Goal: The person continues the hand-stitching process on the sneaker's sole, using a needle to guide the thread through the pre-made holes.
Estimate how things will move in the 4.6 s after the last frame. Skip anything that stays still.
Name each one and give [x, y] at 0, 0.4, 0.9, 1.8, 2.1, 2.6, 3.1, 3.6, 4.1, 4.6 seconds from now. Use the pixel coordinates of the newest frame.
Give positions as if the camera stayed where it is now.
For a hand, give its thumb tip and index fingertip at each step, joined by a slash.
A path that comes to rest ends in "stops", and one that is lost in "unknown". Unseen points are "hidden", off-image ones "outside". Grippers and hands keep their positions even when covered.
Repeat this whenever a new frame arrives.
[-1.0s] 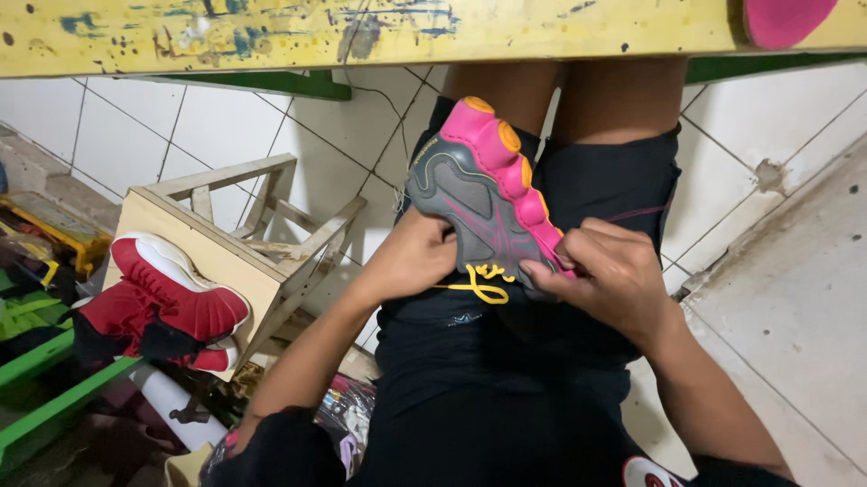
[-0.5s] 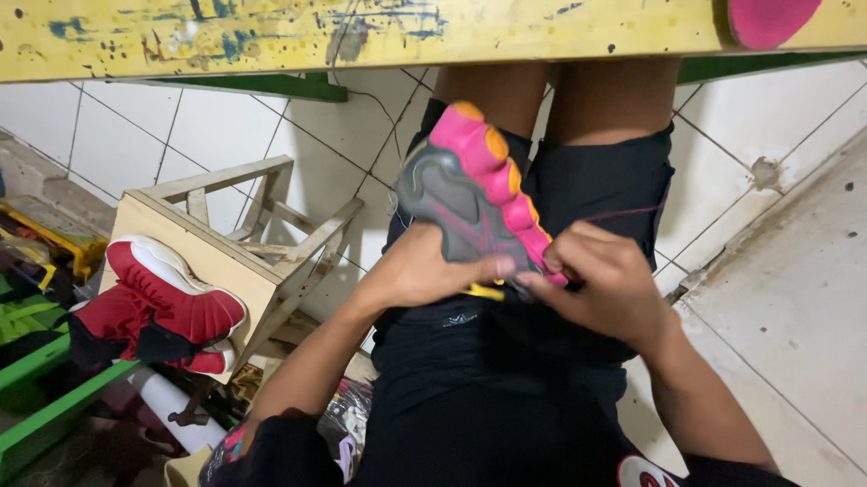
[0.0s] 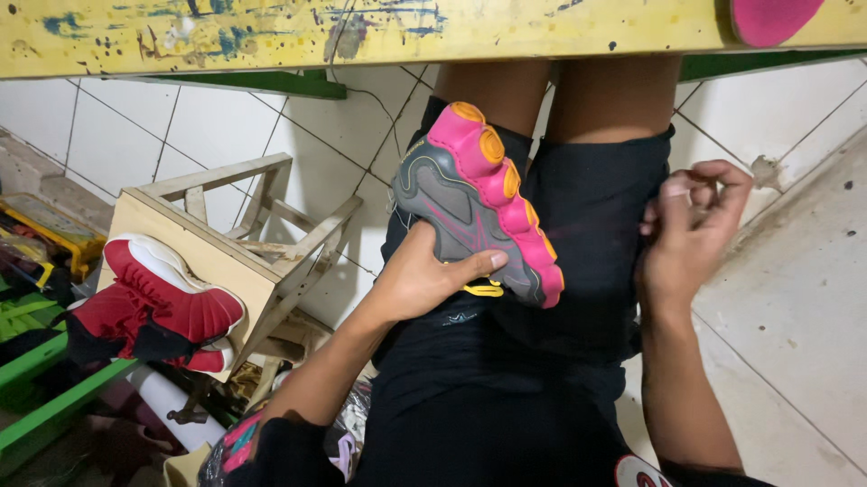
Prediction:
gray and pink sneaker: [478, 202] [476, 204] [473, 203] [476, 203] [475, 201] [468, 199] [479, 194] [497, 201] [493, 204] [492, 208]
pink thread: [616, 223] [603, 197] stops
stitching awl needle: hidden [552, 259] [553, 260] [561, 250] [556, 249] [560, 244] hidden hidden hidden [637, 319]
left hand: [504, 254]/[503, 233] [501, 255]/[498, 226] [498, 255]/[497, 230] [503, 248]/[483, 252] [504, 250]/[475, 256] [431, 237]/[435, 230] [416, 209]/[434, 204] [478, 221]/[471, 233] [487, 235]/[475, 252] [473, 245]/[458, 263]
right hand: [692, 181]/[711, 174] [565, 276]/[539, 251] [557, 264]/[533, 247] [542, 261]/[532, 254] [533, 257]/[546, 264] [541, 250]/[549, 258] [550, 246]/[562, 245] [577, 261]/[559, 244] [574, 270]/[558, 247] [584, 231]/[608, 230]

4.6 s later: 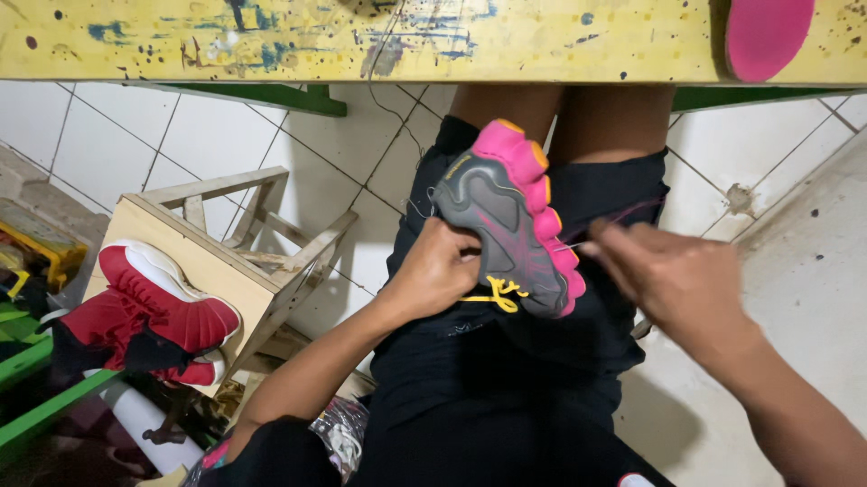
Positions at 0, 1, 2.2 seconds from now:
pink thread: [618, 215] [607, 222] [603, 258]
left hand: [489, 253]/[475, 270] [464, 251]/[449, 259] [477, 272]/[464, 285]
right hand: [593, 242]/[615, 241] [607, 289]/[594, 248] [644, 255]/[634, 264]

